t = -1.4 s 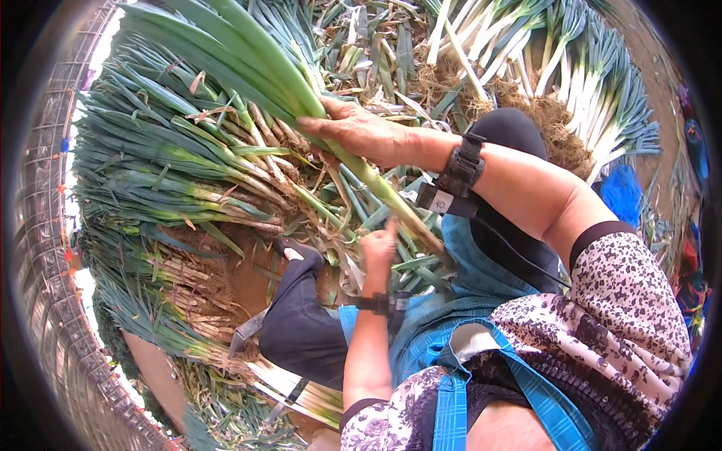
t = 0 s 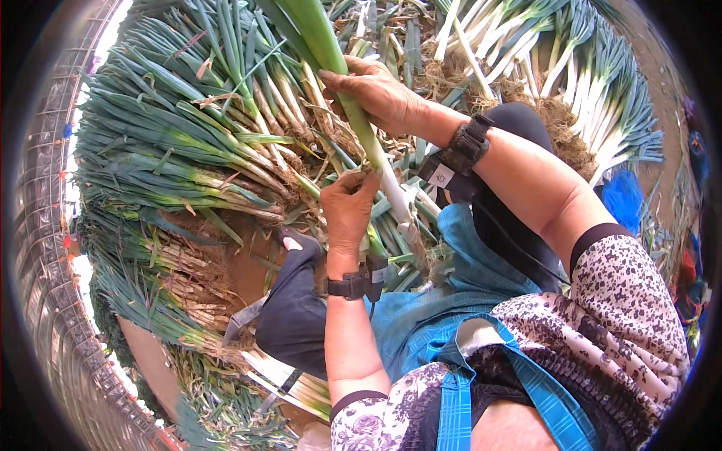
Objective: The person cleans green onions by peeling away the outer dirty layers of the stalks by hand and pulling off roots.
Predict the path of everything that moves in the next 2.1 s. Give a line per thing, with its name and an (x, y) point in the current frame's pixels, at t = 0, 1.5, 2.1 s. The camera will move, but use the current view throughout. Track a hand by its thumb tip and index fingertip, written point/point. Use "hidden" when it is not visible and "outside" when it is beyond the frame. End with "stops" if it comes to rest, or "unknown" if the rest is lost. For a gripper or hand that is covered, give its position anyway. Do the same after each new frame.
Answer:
long green onion: (349, 99) (403, 80) (321, 96)
left hand: (377, 175)/(370, 176) (393, 245)/(394, 249) (348, 136)/(340, 126)
right hand: (321, 76)/(316, 75) (385, 24)/(390, 34) (317, 110)/(313, 106)

